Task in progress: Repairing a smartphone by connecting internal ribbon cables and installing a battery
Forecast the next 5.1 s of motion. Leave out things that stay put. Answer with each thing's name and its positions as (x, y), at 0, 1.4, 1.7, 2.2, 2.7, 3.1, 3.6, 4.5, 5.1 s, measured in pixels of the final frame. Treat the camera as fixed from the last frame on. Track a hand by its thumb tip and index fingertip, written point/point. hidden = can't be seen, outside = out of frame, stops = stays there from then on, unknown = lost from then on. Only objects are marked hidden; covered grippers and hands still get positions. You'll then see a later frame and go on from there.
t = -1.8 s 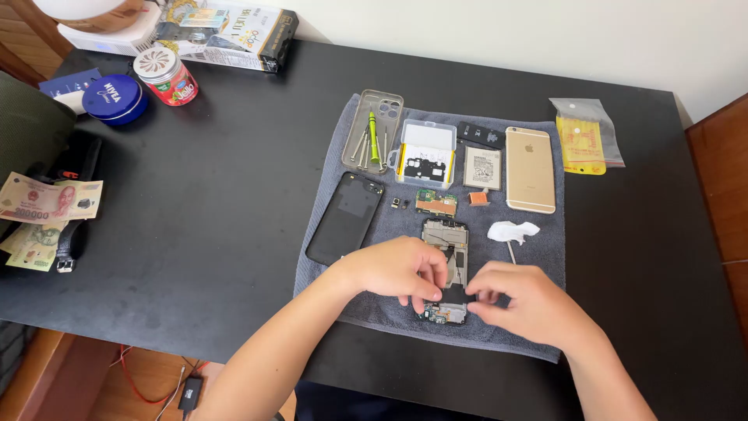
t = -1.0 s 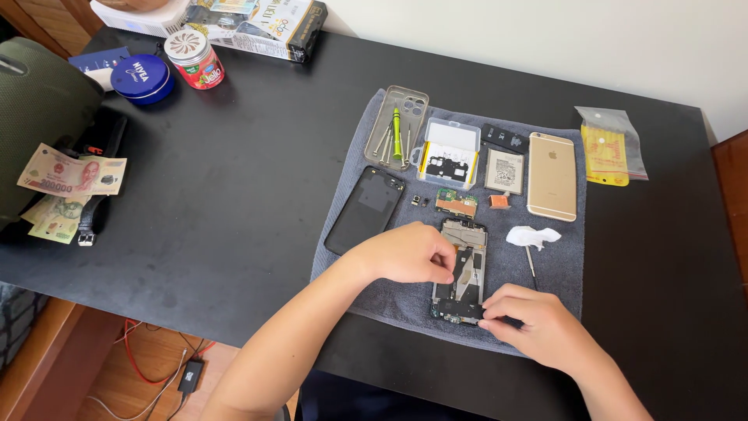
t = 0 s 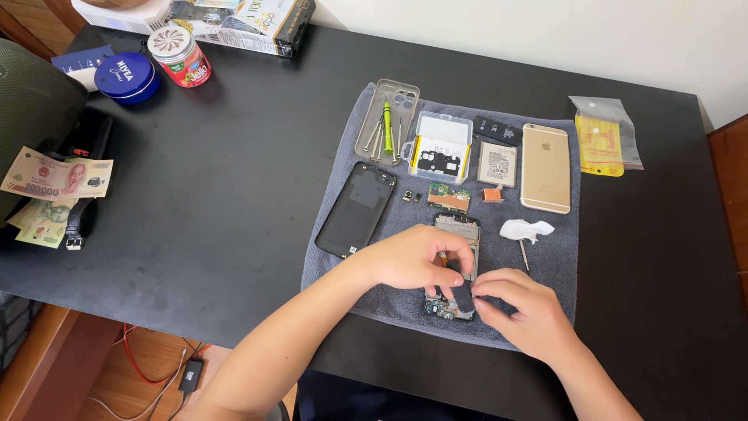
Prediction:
black plastic speaker cover: (463, 294) (466, 290) (444, 311) stops
left hand: (461, 280)/(464, 280) (461, 299)/(447, 292) (436, 274)/(415, 268) (428, 291)/(413, 279) (426, 294)/(412, 282) (433, 308)/(418, 291) (436, 310)/(421, 290) (427, 297)/(425, 297) (428, 301)/(423, 297)
right hand: (478, 303)/(474, 294) (472, 308)/(474, 303) (461, 321)/(462, 321) (460, 319)/(463, 319) (461, 320)/(465, 322) (461, 322)/(463, 322) (460, 322)/(463, 323) (461, 324)/(459, 322) (451, 324)/(440, 301)

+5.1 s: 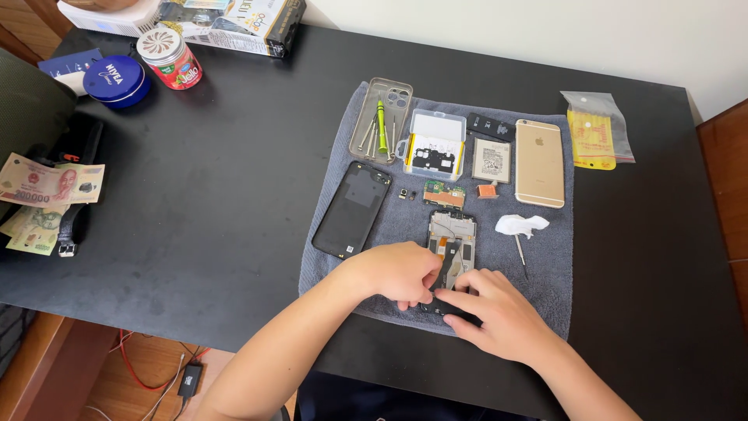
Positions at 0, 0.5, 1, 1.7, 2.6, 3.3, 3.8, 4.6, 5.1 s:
left hand: (425, 297)/(419, 293) (425, 297)/(418, 294) (422, 302)/(419, 296) (418, 309)/(423, 295) (416, 306)/(421, 298) (417, 305)/(428, 300) (420, 300)/(424, 298) (427, 306)/(434, 307) (424, 303)/(433, 304)
right hand: (448, 319)/(436, 297) (448, 318)/(434, 300) (446, 318)/(435, 300) (458, 319)/(455, 304) stops

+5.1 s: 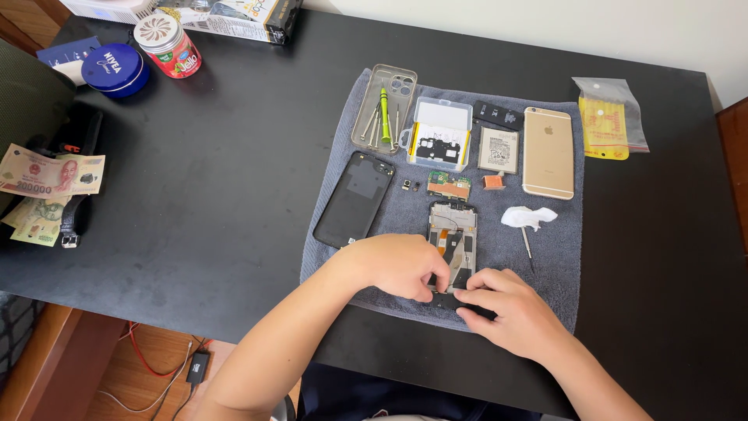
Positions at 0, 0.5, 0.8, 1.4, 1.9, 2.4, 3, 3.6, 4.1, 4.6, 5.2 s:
left hand: (426, 296)/(435, 297) (423, 287)/(426, 293) (424, 285)/(423, 290) (422, 288)/(423, 291) (426, 287)/(423, 288) (427, 289)/(424, 286) (427, 290)/(424, 278) (416, 283)/(428, 275) (423, 309)/(428, 280) (424, 301)/(423, 291) (420, 292)/(416, 287)

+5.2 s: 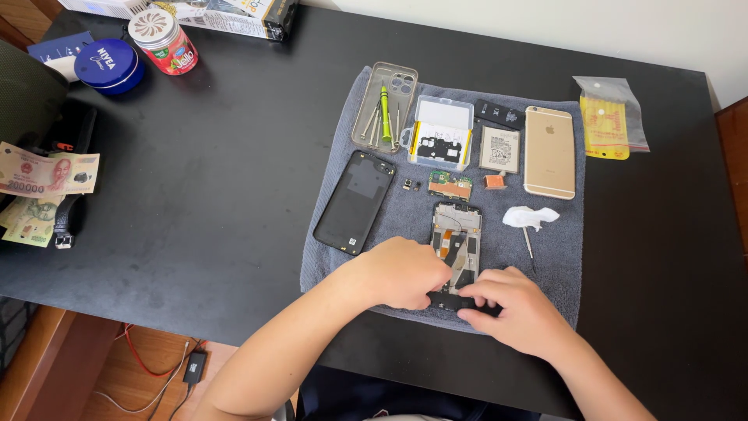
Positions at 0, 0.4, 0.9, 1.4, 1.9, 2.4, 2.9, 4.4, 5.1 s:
black plastic speaker cover: (451, 302) (454, 292) (460, 290) (460, 290) (470, 265) stops
left hand: (421, 293)/(417, 288) (425, 293)/(429, 278) (433, 295)/(427, 282) (433, 292)/(427, 283) (435, 280)/(439, 274) (437, 281)/(443, 283) (437, 282)/(446, 284) (443, 287)/(445, 293) (442, 286)/(444, 291)
right hand: (464, 314)/(461, 303) (474, 303)/(470, 288) (478, 301)/(475, 288) (470, 302)/(466, 287) (483, 291)/(474, 275) (478, 290)/(471, 274) stops

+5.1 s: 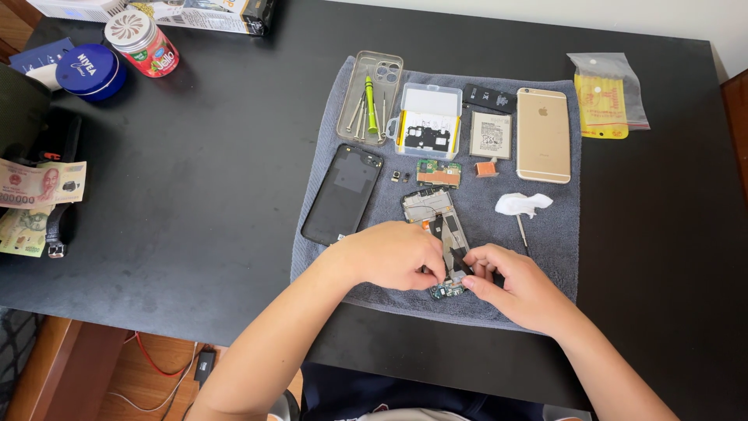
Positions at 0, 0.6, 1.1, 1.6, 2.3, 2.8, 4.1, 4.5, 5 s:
black plastic speaker cover: (462, 258) (461, 259) (460, 259) (460, 259) (454, 289) (454, 289) (454, 288) (456, 289) (445, 285)
left hand: (434, 281)/(436, 285) (435, 282)/(436, 288) (435, 285)/(437, 290) (428, 285)/(435, 292) (418, 266)/(428, 263) (421, 265)/(421, 255) (438, 286)/(422, 275) (446, 286)/(424, 271) (427, 271)/(421, 255)
right hand: (467, 284)/(465, 269) (469, 284)/(464, 269) (467, 285)/(464, 270) (468, 286)/(463, 269) (470, 293)/(463, 279) (471, 297)/(465, 282) stops

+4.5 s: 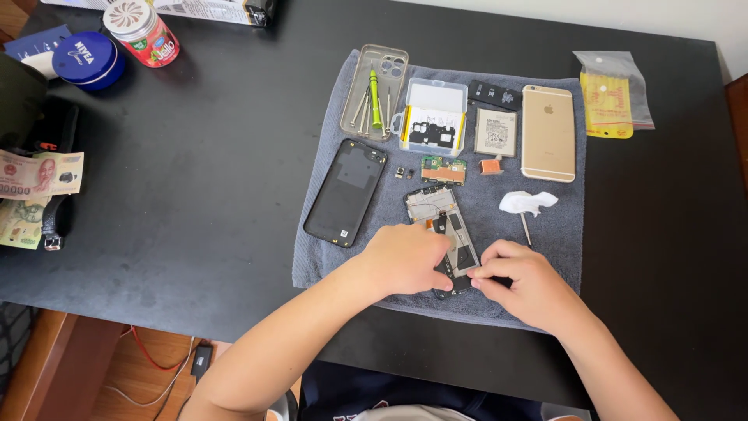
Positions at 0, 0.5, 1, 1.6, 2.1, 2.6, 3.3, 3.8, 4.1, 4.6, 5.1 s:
left hand: (448, 282)/(427, 267) (430, 268)/(424, 251) (429, 270)/(427, 251) (428, 268)/(426, 249) (431, 270)/(426, 250) (430, 273)/(427, 248) (428, 273)/(426, 250) (432, 268)/(428, 249) (432, 270)/(429, 247) stops
right hand: (479, 283)/(473, 285) (478, 285)/(468, 282) (477, 286)/(470, 282) (476, 286)/(472, 281) (476, 287)/(470, 282) (452, 289)/(439, 274) (450, 288)/(439, 276) (453, 289)/(447, 277) (456, 288)/(450, 282) (458, 289)/(450, 283) (466, 285)/(457, 275)

